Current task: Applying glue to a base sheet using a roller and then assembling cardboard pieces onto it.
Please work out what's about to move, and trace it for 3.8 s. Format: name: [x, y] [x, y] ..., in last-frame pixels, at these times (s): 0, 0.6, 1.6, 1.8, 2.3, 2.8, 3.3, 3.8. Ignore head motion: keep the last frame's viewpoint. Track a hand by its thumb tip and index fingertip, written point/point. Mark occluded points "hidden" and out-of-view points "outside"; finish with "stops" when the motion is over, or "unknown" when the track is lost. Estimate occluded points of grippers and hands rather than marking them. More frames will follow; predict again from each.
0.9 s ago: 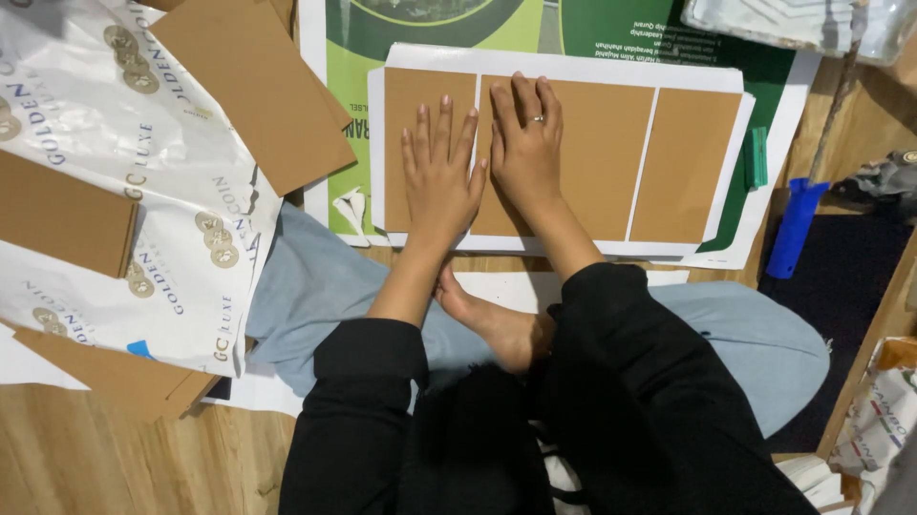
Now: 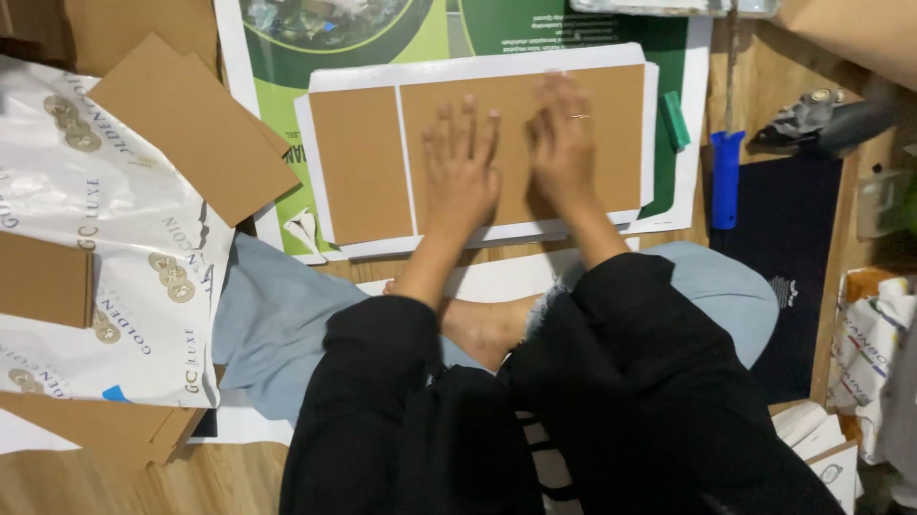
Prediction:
left hand: [490, 170]/[496, 112] [569, 155]/[569, 109] [319, 194]/[278, 170] [323, 220]/[291, 198] [329, 220]/[302, 195] [295, 216]/[300, 217] [342, 219]/[328, 215] [351, 229]/[331, 217]
right hand: [541, 114]/[535, 85] [586, 117]/[592, 79] [680, 151]/[681, 138] [634, 164]/[660, 150] [628, 177]/[656, 167] [650, 171]/[653, 168] [634, 183]/[644, 170] [631, 197]/[646, 179]

